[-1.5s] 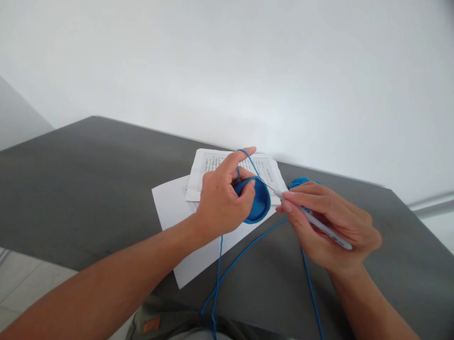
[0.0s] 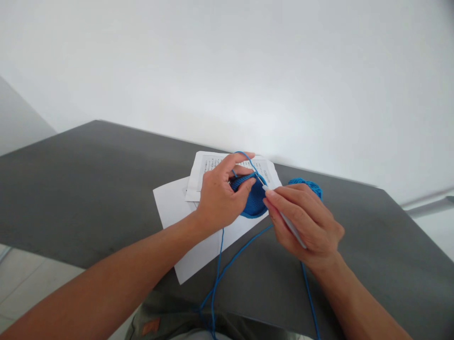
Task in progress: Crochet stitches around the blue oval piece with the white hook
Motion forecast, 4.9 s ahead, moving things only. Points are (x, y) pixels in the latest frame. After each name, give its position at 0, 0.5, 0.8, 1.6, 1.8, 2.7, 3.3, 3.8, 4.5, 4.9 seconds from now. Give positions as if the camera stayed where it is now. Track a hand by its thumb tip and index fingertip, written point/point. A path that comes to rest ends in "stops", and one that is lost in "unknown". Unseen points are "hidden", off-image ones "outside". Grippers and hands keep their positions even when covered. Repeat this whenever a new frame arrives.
blue oval crochet piece: (253, 196) (250, 195) (254, 202) (253, 201) (249, 202) (240, 199) (235, 204) (238, 203) (234, 210) (233, 202)
white crochet hook: (282, 212) (287, 207) (294, 209) (287, 211) (278, 216) (282, 202) (304, 214) (308, 204) (318, 211) (285, 208)
left hand: (250, 178)/(253, 159) (256, 178)/(249, 150) (265, 184)/(258, 153) (273, 181)/(255, 148) (271, 178)/(257, 150) (255, 180)/(242, 142) (253, 190)/(255, 149) (258, 188)/(258, 146) (263, 200)/(271, 155) (253, 190)/(261, 152)
right hand: (269, 204)/(260, 197) (266, 201)/(268, 189) (271, 199)/(273, 189) (268, 202)/(269, 189) (264, 203)/(261, 193) (278, 209)/(265, 199) (285, 209)/(278, 203) (288, 199)/(286, 188) (294, 208)/(293, 197) (285, 214)/(272, 206)

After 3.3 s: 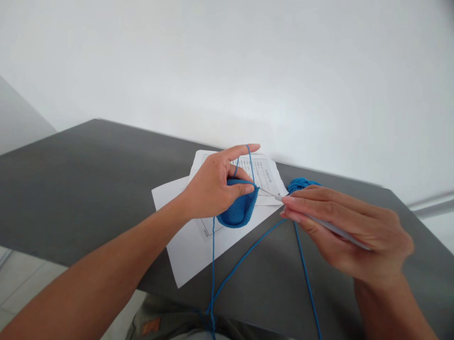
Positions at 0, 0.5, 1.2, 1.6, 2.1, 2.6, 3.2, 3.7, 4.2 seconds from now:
blue oval crochet piece: (237, 206) (240, 205) (236, 213) (235, 204) (235, 207) (230, 215) (233, 219) (244, 211) (249, 213)
white crochet hook: (314, 218) (318, 208) (331, 216) (293, 212) (332, 224) (329, 220) (305, 198) (296, 194) (293, 192)
left hand: (257, 191)/(258, 147) (261, 189)/(261, 144) (268, 202)/(276, 153) (257, 191)/(265, 150) (262, 194)/(269, 153) (258, 206)/(273, 170) (266, 208)/(276, 171) (266, 192)/(266, 152) (271, 197)/(262, 144)
right hand: (291, 211)/(284, 206) (296, 202)/(294, 190) (301, 212)/(302, 200) (291, 217)/(279, 211) (304, 213)/(303, 205) (301, 216)/(301, 206) (308, 189)/(298, 193) (297, 186)/(288, 183) (297, 183)/(287, 180)

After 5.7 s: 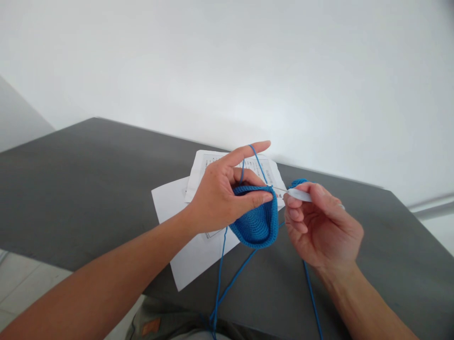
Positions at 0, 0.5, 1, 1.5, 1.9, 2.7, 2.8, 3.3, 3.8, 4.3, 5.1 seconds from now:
blue oval crochet piece: (255, 218) (253, 215) (253, 211) (252, 205) (253, 205) (256, 210) (256, 209) (255, 213) (254, 212) (254, 210) (252, 200)
white crochet hook: (304, 196) (317, 201) (322, 205) (317, 216) (297, 222) (303, 218) (305, 215) (319, 211) (322, 217) (321, 219) (302, 221)
left hand: (276, 198)/(269, 144) (269, 194)/(264, 143) (265, 190)/(260, 143) (261, 183)/(252, 142) (261, 181)/(251, 140) (267, 185)/(241, 135) (266, 185)/(240, 134) (266, 187)/(244, 139) (262, 188)/(243, 138) (262, 188)/(245, 135) (256, 183)/(255, 135)
right hand: (313, 190)/(300, 190) (321, 192)/(309, 191) (320, 196)/(315, 192) (292, 209)/(300, 196) (280, 212)/(276, 205) (279, 213)/(285, 195) (282, 211)/(291, 191) (303, 207)/(304, 192) (299, 208)/(299, 197) (294, 208)/(297, 197) (279, 208)/(274, 197)

